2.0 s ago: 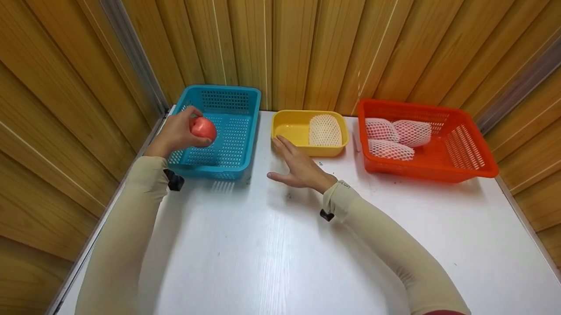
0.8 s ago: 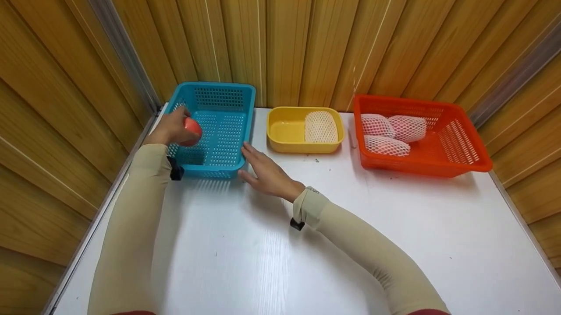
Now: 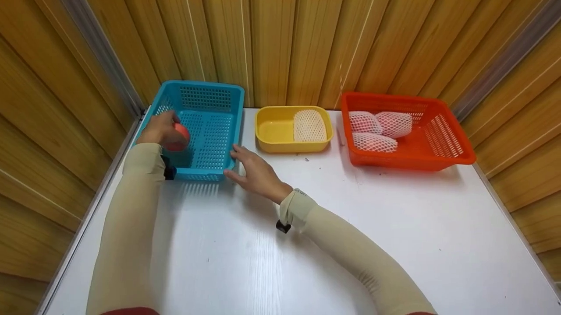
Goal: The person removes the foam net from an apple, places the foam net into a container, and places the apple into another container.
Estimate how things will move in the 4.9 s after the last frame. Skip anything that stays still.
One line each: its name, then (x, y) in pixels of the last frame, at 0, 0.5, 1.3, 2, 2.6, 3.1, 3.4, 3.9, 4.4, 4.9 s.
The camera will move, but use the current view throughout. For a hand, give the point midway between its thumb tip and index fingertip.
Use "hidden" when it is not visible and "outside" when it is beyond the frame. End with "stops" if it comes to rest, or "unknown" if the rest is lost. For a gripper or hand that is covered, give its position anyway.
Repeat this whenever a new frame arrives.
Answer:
red apple: (177, 136) (174, 144) (180, 145) (184, 149) stops
left hand: (188, 135) (183, 142) (187, 139) (189, 142) (188, 142) (192, 124) (199, 115) (207, 119) (196, 141) (199, 162)
right hand: (232, 164) (228, 166) (229, 166) (228, 166) (228, 167) (229, 167) (230, 168) (240, 164) (254, 160) (272, 154)

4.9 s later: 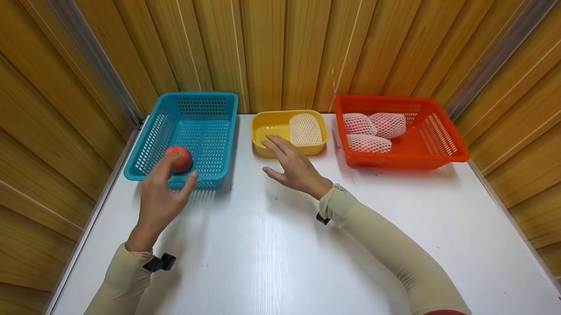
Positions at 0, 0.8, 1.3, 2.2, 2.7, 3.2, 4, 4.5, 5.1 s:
left hand: (195, 168) (228, 169) (270, 157) (312, 146) (325, 144) (335, 144) (351, 144) (358, 144) (358, 149)
right hand: (267, 158) (301, 146) (327, 136) (358, 126) (370, 130) (371, 135) (370, 142) (370, 145) (369, 147)

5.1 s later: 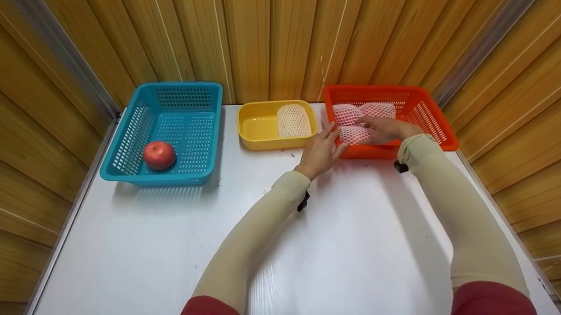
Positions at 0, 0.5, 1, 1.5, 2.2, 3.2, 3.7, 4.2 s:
red apple: (359, 136) (358, 136) (357, 136) (357, 136) (360, 134) (369, 125) stops
white foam net: (356, 135) (355, 136) (352, 137) (352, 137) (355, 134) (366, 126) stops
right hand: (360, 138) (361, 139) (361, 139) (362, 140) (366, 137) (370, 127) stops

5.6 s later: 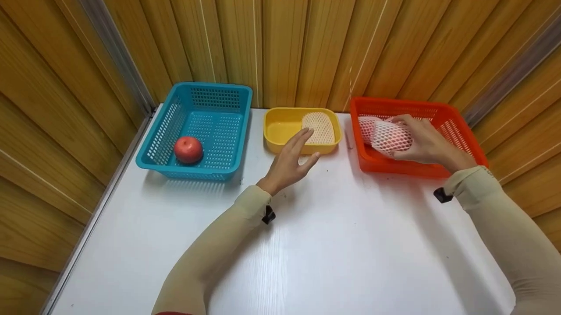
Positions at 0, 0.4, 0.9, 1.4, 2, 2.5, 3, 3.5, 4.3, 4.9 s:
red apple: (396, 139) (395, 139) (392, 144) (389, 146) (376, 154) (364, 161) (346, 166) (329, 174) (314, 180) (304, 183)
white foam net: (391, 138) (389, 140) (387, 144) (383, 146) (370, 154) (359, 161) (341, 166) (324, 174) (309, 180) (299, 183)
left hand: (321, 146) (314, 150) (304, 154) (293, 158) (286, 163) (283, 166) (278, 167) (275, 170) (275, 180) (272, 181)
right hand: (395, 141) (394, 142) (391, 146) (387, 149) (375, 156) (364, 163) (346, 170) (329, 176) (314, 182) (305, 186)

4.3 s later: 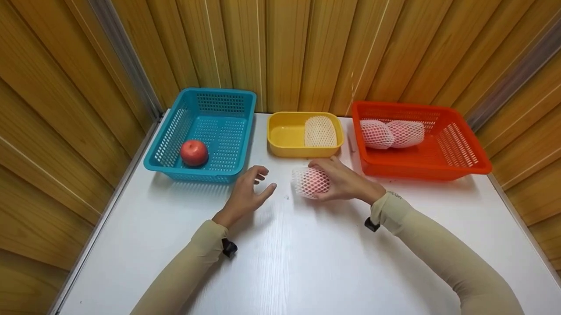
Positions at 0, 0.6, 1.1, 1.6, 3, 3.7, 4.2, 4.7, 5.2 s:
white foam net: (311, 182) (301, 185) (302, 186) (304, 187) (311, 190) (313, 190) (316, 190) stops
left hand: (277, 182) (274, 183) (279, 188) (287, 191) (297, 190) (299, 189) (306, 189) (310, 191) (312, 195)
right hand: (315, 184) (307, 188) (307, 188) (309, 189) (321, 190) (336, 191) (346, 192) stops

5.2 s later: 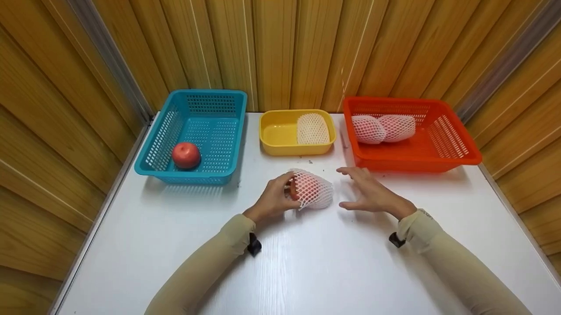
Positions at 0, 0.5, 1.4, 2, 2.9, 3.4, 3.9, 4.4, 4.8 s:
red apple: (304, 189) (304, 189) (303, 189) (301, 189) (281, 191) (270, 194) stops
white foam net: (312, 189) (312, 190) (311, 189) (307, 189) (303, 185) (301, 176) (295, 158) (282, 142) (280, 128)
left hand: (306, 193) (304, 197) (304, 195) (304, 193) (289, 193) (277, 196) stops
right hand: (342, 191) (334, 191) (323, 191) (321, 188) (322, 180) (321, 169) (314, 153) (299, 139) (301, 126)

